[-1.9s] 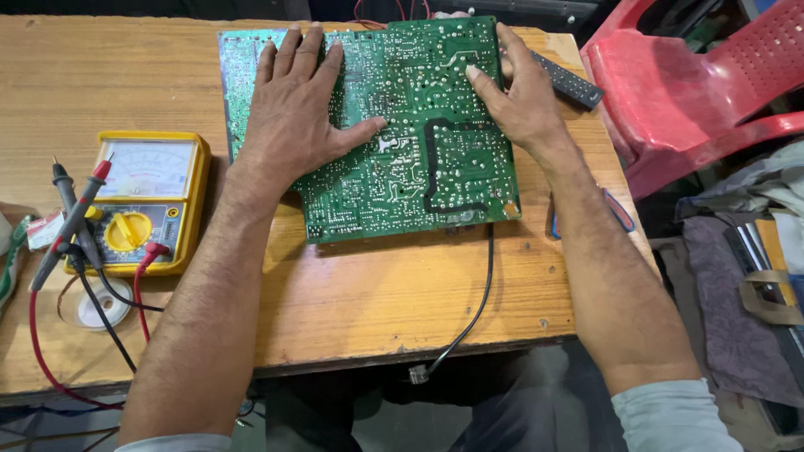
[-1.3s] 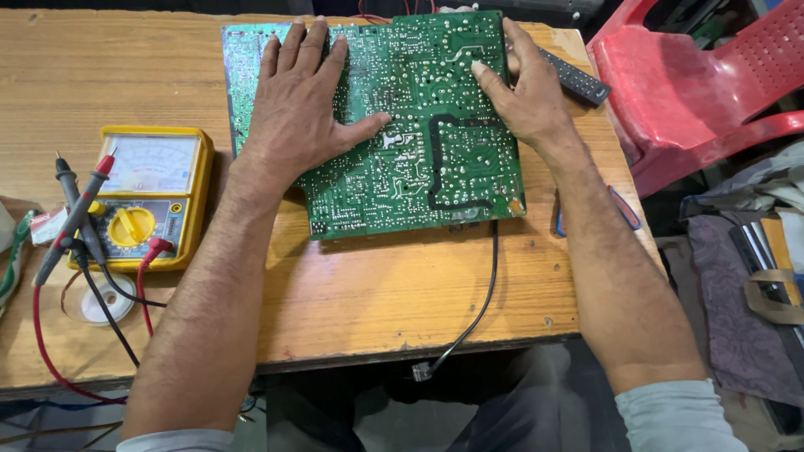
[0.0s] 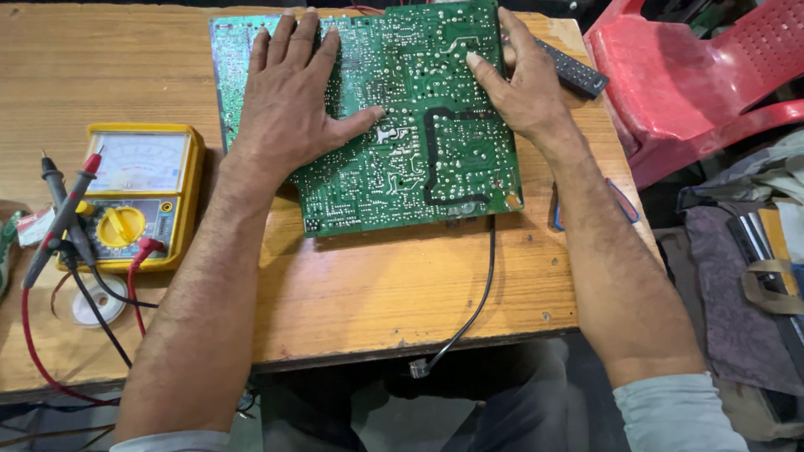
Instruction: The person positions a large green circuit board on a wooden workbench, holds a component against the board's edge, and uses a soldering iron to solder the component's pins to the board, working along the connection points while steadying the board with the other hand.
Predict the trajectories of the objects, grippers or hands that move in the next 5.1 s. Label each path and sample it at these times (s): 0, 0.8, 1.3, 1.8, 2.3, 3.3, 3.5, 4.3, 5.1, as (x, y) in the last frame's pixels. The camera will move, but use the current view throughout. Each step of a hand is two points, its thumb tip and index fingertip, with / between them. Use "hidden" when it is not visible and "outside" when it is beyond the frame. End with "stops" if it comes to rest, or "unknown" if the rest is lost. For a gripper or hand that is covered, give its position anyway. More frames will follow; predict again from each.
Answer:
large green circuit board: (373, 118) (373, 118) (373, 118) (373, 118) (370, 118) (361, 162) (360, 164) (355, 175) (354, 131)
black power cord: (486, 291) (486, 291) (486, 291) (486, 291) (486, 291) (486, 291) (486, 291) (489, 268) (478, 148)
left hand: (383, 116)/(330, 29) (372, 108)/(327, 27) (366, 105)/(319, 21) (342, 91)/(284, 10) (325, 81)/outside (309, 146)/(206, 99) (303, 150)/(205, 97) (306, 159)/(198, 127) (298, 191)/(221, 175)
right hand: (471, 58)/(500, 2) (478, 58)/(496, 6) (491, 51)/(493, 21) (492, 54)/(502, 45) (488, 100)/(490, 85) (487, 93)/(505, 78) (491, 341)/(491, 352) (467, 280)/(474, 245) (463, 140)/(468, 149)

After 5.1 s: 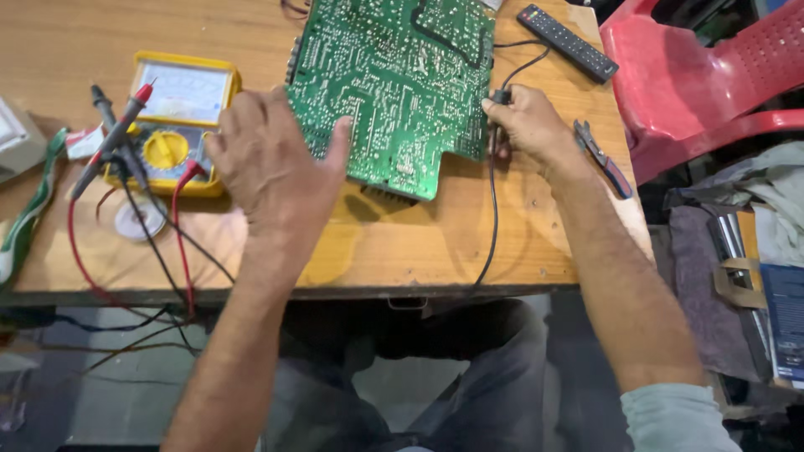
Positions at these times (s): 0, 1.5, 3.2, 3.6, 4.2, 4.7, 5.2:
black power cord: (498, 113) (501, 136) (513, 184) stops
yellow soldering iron: hidden hidden hidden outside outside outside (576, 130)
left hand: (343, 126)/(279, 102) (312, 10)/(307, 13) unknown
right hand: (485, 103)/(488, 113) (505, 82)/(525, 87) (467, 78)/(474, 88) unknown

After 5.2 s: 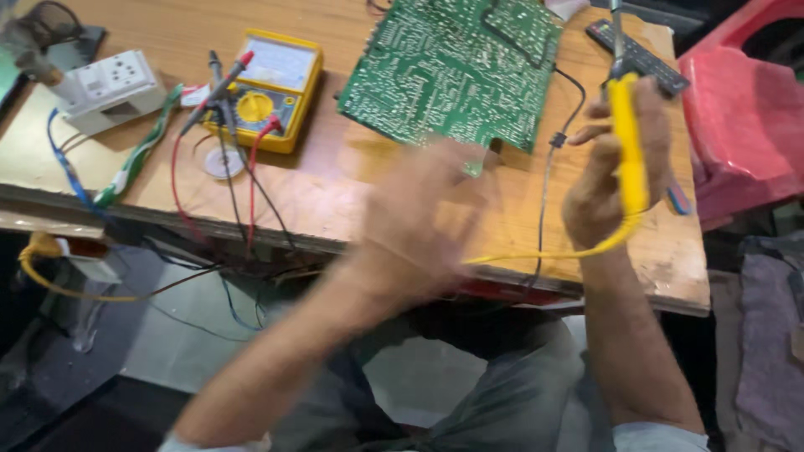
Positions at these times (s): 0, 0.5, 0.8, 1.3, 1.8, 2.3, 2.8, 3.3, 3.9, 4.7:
yellow soldering iron: (622, 98) (639, 63) (642, 54) (611, 73) (622, 62) (621, 46) (564, 82) (545, 90) (613, 55) (588, 73)
small red and white solder wire packet: (193, 95) (194, 96) (194, 96) (195, 96) (177, 73) (328, 14) (460, 80) (472, 98) (377, 136) (414, 175)
left hand: (455, 184)/(454, 154) (213, 84)/(212, 59) (220, 83)/(224, 56) (189, 90)/(196, 60) (190, 72)/(182, 48) (358, 4)/(358, 11) (507, 68)/(503, 68) (506, 91)/(504, 85) (418, 104)/(414, 94) (443, 147)/(440, 132)
right hand: (605, 130)/(640, 84) (710, 58)/(650, 60) (700, 27)/(649, 52) (622, 53)/(610, 69) (664, 42)/(628, 65) (654, 46)/(627, 44) (541, 85)/(548, 68) (517, 101)/(527, 91) (628, 54)/(622, 43) (613, 46)/(602, 51)

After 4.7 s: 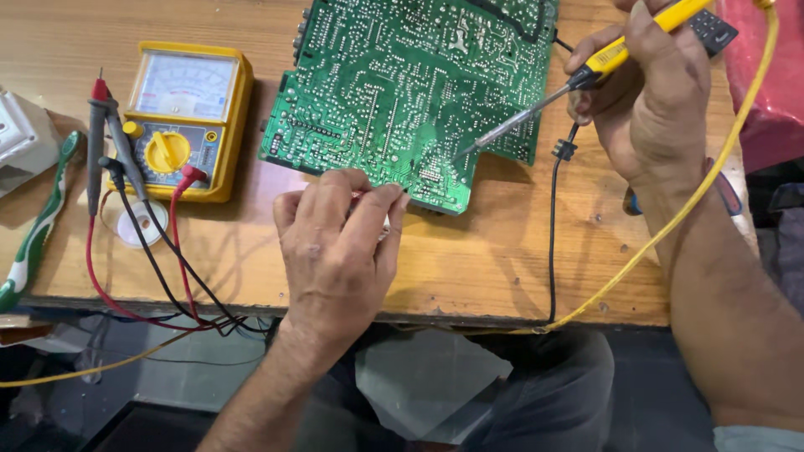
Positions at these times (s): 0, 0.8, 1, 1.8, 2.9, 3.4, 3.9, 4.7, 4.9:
large green circuit board: (417, 68) (415, 37) (409, 15) (394, 9) stops
yellow soldering iron: (605, 60) (612, 38) (592, 20) (576, 39) (548, 56) (544, 58) stops
small red and white solder wire packet: (381, 218) (349, 167) (337, 128) (337, 70) (333, 70) (334, 72) stops
left hand: (405, 207)/(395, 190) (373, 148)/(361, 142) (360, 117)/(346, 117) (366, 98)/(349, 77) (360, 96)/(346, 79) stops
right hand: (645, 20)/(625, 26) (674, 8)/(623, 34) outside/(597, 12) (594, 16)/(593, 15) (564, 28)/(563, 33) (560, 25)/(557, 35) (561, 27)/(560, 34) (562, 28)/(563, 36) (563, 31)/(565, 39)

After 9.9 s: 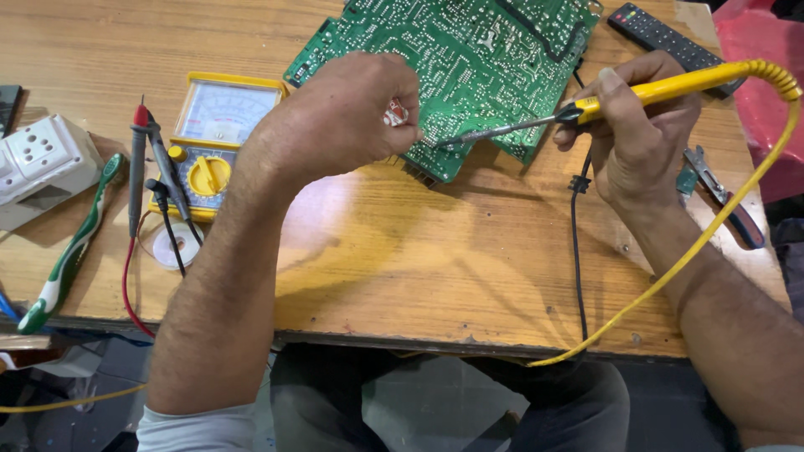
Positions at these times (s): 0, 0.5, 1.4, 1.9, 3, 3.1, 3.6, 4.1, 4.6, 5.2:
right hand: (611, 78)/(615, 87) (612, 79)/(618, 91) (613, 89)/(618, 103) stops

